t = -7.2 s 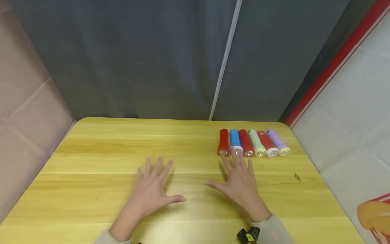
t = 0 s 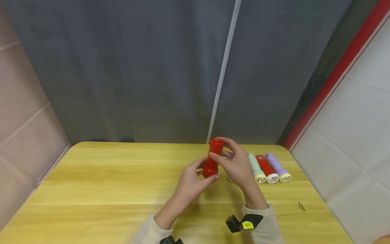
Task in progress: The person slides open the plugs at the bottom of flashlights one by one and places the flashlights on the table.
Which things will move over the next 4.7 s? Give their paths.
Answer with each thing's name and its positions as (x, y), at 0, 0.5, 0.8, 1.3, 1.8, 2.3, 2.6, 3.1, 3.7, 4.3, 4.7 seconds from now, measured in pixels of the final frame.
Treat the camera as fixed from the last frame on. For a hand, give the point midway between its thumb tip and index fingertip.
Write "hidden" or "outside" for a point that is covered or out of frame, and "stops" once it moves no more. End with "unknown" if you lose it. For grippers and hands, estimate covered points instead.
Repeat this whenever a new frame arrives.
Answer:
all-red flashlight: (213, 158) (208, 158) (206, 159) (205, 159) (205, 160) (205, 161) (205, 162) stops
right hand: (213, 147) (208, 151) (206, 153) (212, 148) (210, 149) stops

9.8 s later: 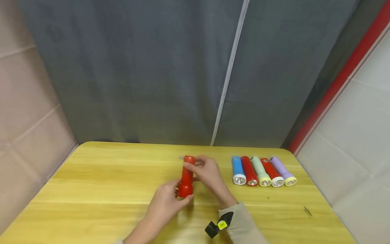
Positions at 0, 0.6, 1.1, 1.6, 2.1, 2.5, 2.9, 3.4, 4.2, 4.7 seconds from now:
all-red flashlight: (187, 177) (173, 181) (171, 185) (170, 187) (168, 187) (165, 187) (162, 187) (159, 187) (157, 186) (156, 186)
left hand: (189, 192) (177, 197) (175, 202) (172, 206) (170, 206) (167, 205) (162, 205) (157, 205) (154, 205) (154, 203)
right hand: (187, 164) (173, 174) (170, 179) (169, 182) (168, 184) (166, 184) (161, 188) (155, 189) (155, 188) (158, 185)

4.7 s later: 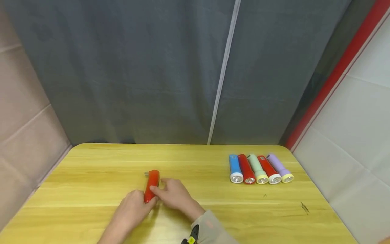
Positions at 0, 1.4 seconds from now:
left hand: (150, 205) (199, 180)
right hand: (154, 186) (229, 160)

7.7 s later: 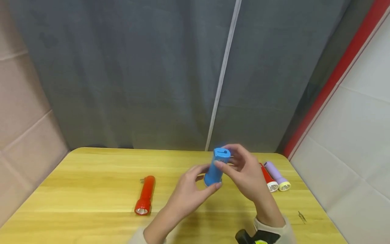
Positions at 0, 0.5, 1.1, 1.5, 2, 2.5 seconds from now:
blue flashlight: (217, 167) (211, 169) (208, 171) (208, 173) stops
left hand: (219, 175) (218, 175) (214, 177) (213, 179) (215, 181) (215, 183)
right hand: (219, 158) (213, 164) (213, 157) (211, 160) (213, 163) (213, 164)

